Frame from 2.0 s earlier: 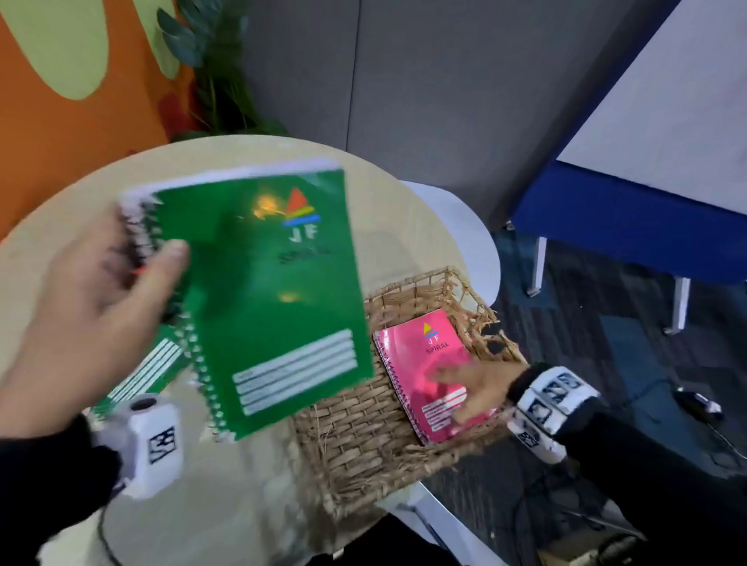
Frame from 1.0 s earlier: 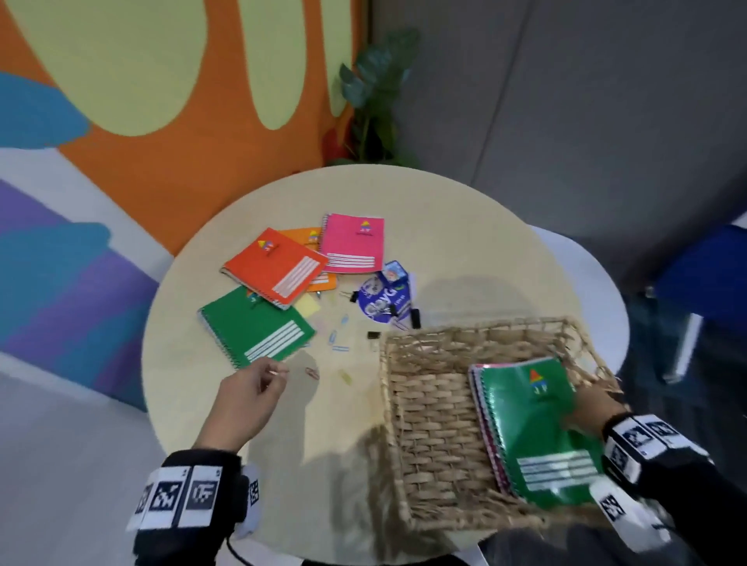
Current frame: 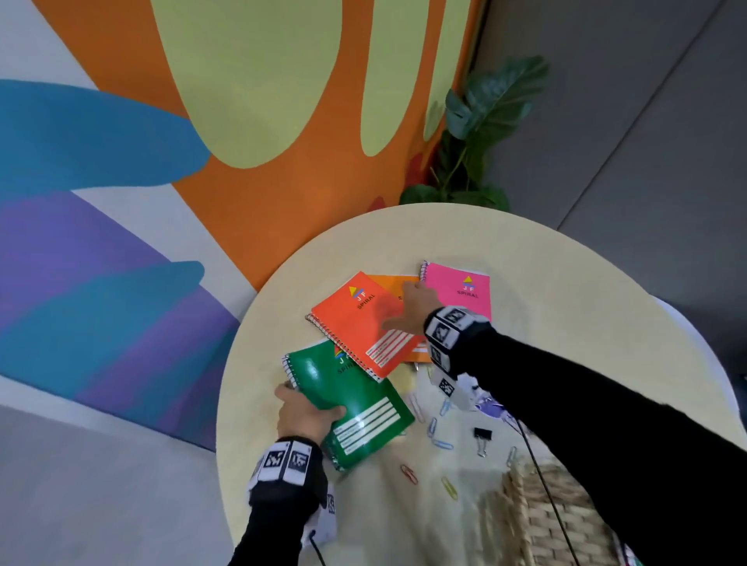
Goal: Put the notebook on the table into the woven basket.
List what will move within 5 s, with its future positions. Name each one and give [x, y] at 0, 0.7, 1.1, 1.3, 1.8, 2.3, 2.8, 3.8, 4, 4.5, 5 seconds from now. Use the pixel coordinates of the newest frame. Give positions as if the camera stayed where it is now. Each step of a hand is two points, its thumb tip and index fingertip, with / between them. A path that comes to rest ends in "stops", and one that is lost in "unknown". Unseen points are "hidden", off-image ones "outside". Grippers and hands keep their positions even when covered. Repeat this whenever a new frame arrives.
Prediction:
green spiral notebook: [348, 403] [338, 400] [415, 444] [473, 477] outside outside outside stops
red-orange spiral notebook: [364, 324] [425, 290] outside outside outside hidden hidden hidden hidden hidden hidden
pink spiral notebook: [460, 291] [460, 291] [460, 291] [460, 291] [460, 291] [460, 291] [460, 291] [454, 300] [461, 291] outside outside
orange spiral notebook: [399, 294] [399, 294] [399, 294] [399, 294] [399, 294] [399, 294] [399, 294] [385, 317] [391, 313] [407, 299] [650, 516]
left hand: [344, 407]/[300, 393] [321, 407]/[326, 386] unknown
right hand: [381, 324]/[403, 289] [448, 279]/[444, 267] outside outside outside outside outside [468, 313]/[482, 308] [484, 304]/[485, 299] outside outside

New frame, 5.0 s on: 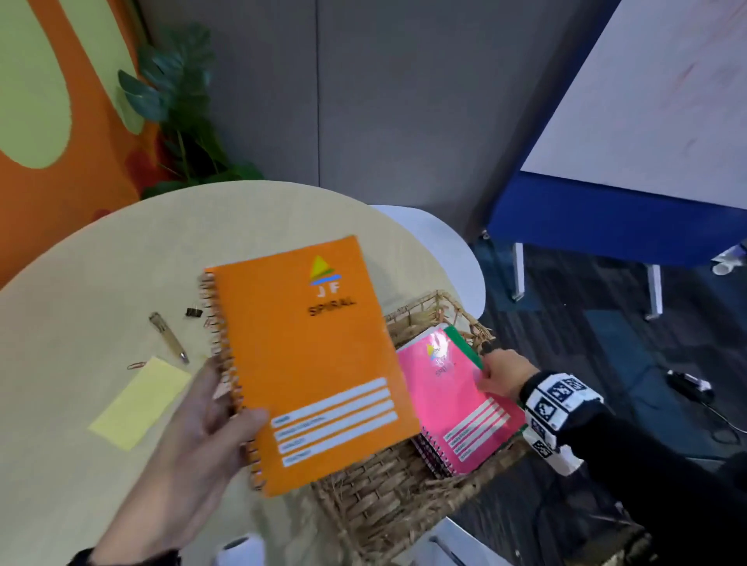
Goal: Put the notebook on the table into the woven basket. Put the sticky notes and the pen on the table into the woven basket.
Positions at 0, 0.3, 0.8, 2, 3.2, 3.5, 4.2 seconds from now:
pink spiral notebook: [455, 399] [492, 442] [492, 442] hidden hidden hidden hidden
orange spiral notebook: [310, 362] [426, 353] [469, 392] hidden [456, 379] stops
yellow sticky notes: [140, 403] [140, 403] [140, 403] [162, 396] [266, 409] [330, 415] [332, 439]
tan pen: [169, 337] [169, 337] [169, 337] [165, 331] [337, 396] [381, 413] [381, 413]
left hand: [285, 403]/[266, 344] [397, 383]/[397, 340] [264, 426]/[274, 405] [140, 417]/[126, 398] [252, 425]/[265, 382] [332, 426]/[329, 401] [308, 409]/[308, 404]
right hand: [477, 377]/[489, 382] [468, 330]/[446, 340] [484, 385]/[494, 385] [167, 345]/[182, 336] [381, 412]/[379, 404] [376, 407]/[395, 413] [407, 435]/[411, 435]

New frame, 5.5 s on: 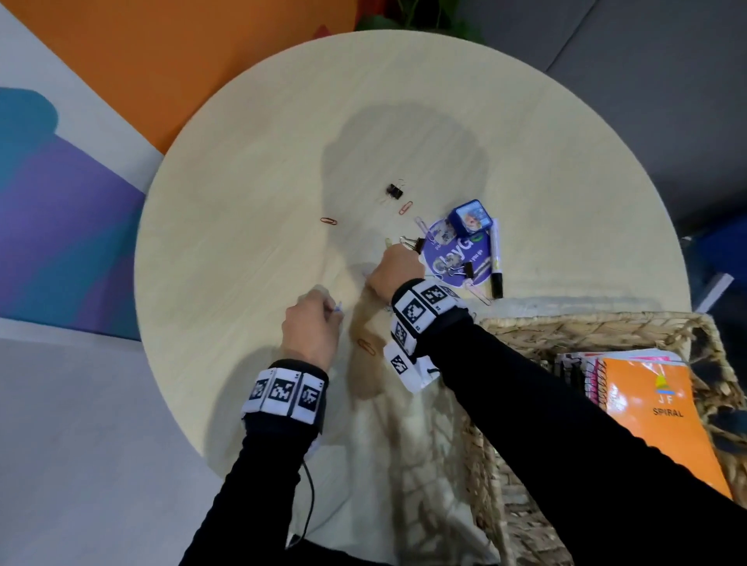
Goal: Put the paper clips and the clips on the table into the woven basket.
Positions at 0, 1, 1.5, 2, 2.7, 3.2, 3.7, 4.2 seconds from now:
blue paper clip: [337, 308] [513, 389] [517, 400] [520, 409] stops
red paper clip: [366, 347] [366, 347] [366, 347] [366, 347] [368, 349] [322, 319] [312, 308] [464, 345]
red paper clip: [329, 221] [329, 221] [329, 221] [329, 221] [329, 221] [326, 219] [345, 205] hidden
left hand: [338, 312]/[335, 314] [530, 407]/[543, 409] [560, 416]/[552, 431] [567, 386]/[561, 378] [360, 355]/[360, 353] [316, 321]/[322, 323] [311, 312]/[316, 311] [464, 352]/[470, 359]
right hand: [373, 273]/[384, 266] [535, 396]/[530, 392] [618, 415]/[624, 426] [615, 428]/[619, 442] [418, 278]/[406, 285] [327, 216]/[334, 213] [350, 200]/[354, 200] [553, 383]/[552, 391]

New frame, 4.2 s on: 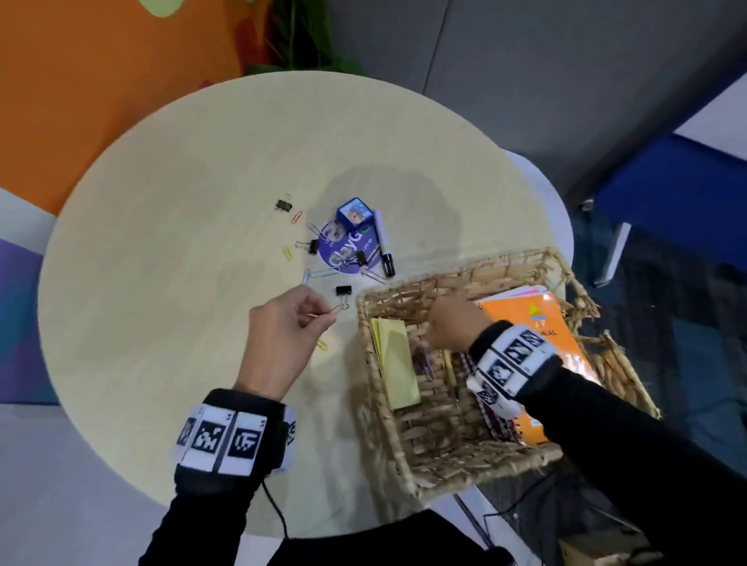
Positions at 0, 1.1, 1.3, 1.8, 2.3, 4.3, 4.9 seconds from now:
blue paper clip: [295, 298] [295, 298] [295, 296] [294, 290] [262, 290] hidden hidden
left hand: [340, 317]/[338, 318] [442, 338]/[437, 349] [330, 292]/[330, 283] [291, 293]/[284, 303] [261, 292]/[259, 300] [443, 300]/[433, 318] [312, 278]/[302, 280]
right hand: [438, 331]/[439, 337] [480, 333]/[471, 345] [422, 319]/[409, 319] [303, 331]/[294, 328] [315, 312]/[312, 302] [487, 347]/[485, 352] [344, 226]/[341, 237]

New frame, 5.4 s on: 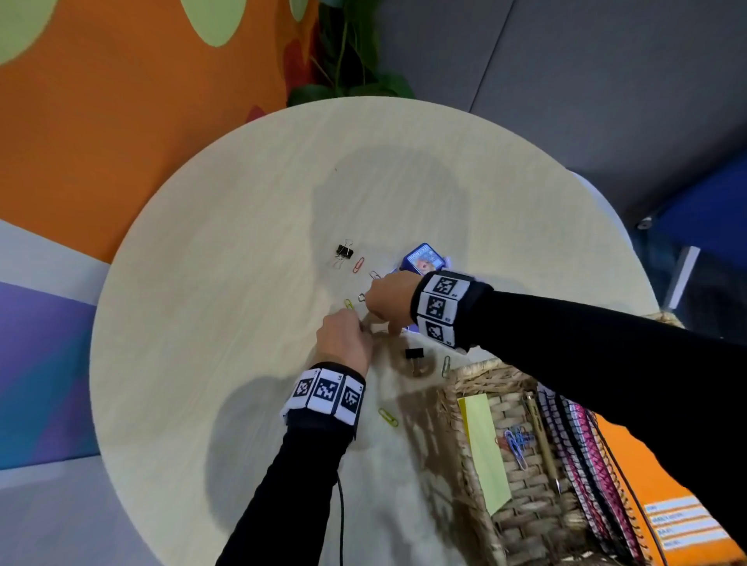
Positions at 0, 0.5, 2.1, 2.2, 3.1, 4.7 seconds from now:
light blue paper clip: [363, 327] [347, 353] hidden hidden hidden hidden
pale blue paper clip: [378, 323] [378, 304] hidden hidden hidden hidden
black binder clip: [376, 300] [376, 300] [376, 300] [376, 300] [377, 299] [537, 502]
left hand: [361, 326]/[359, 332] [357, 342]/[356, 344] unknown
right hand: [392, 329]/[388, 310] [401, 315]/[407, 315] [647, 499]/[653, 501] [643, 486]/[649, 494] [386, 300]/[386, 286] [583, 485]/[584, 461]

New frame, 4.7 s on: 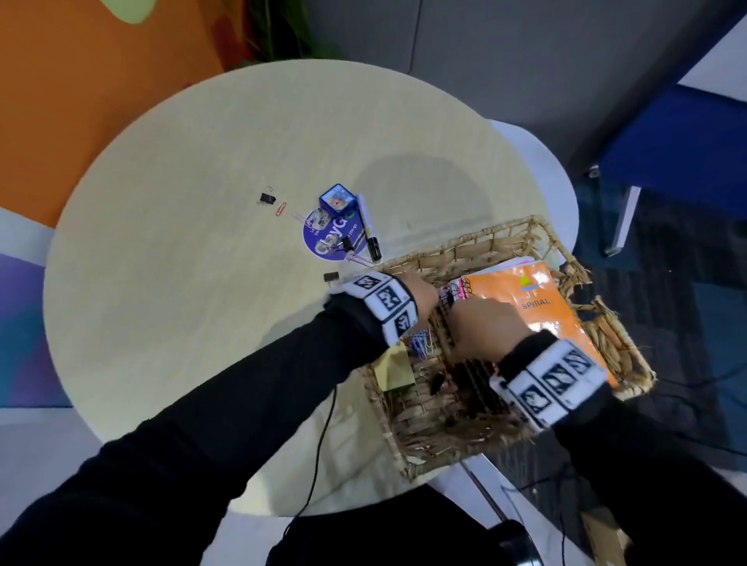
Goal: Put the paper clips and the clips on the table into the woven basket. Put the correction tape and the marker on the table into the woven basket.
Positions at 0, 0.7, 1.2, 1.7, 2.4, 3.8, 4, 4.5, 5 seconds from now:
black binder clip: [267, 198] [267, 198] [267, 198] [274, 192] [303, 180] [433, 370] stops
blue correction tape box: [337, 200] [337, 200] [335, 202] [339, 186] [402, 300] hidden [411, 304] stops
yellow paper clip: [310, 330] [310, 330] [310, 330] [310, 330] [310, 330] [310, 330] [309, 330] [307, 329] [302, 314]
left hand: [420, 317]/[417, 324] [380, 233]/[384, 237] [250, 219]/[249, 208] [272, 203]/[280, 205] [305, 188]/[306, 175] [461, 323]/[464, 335] [369, 274]/[373, 273] [305, 333]/[306, 332] [299, 314]/[300, 317]
right hand: [453, 351]/[458, 335] [433, 252]/[441, 247] [347, 210]/[322, 190] [347, 198]/[331, 173] [425, 333]/[407, 293] [565, 358]/[567, 348] [514, 318]/[517, 316] [380, 219]/[382, 215] [332, 245]/[319, 250]

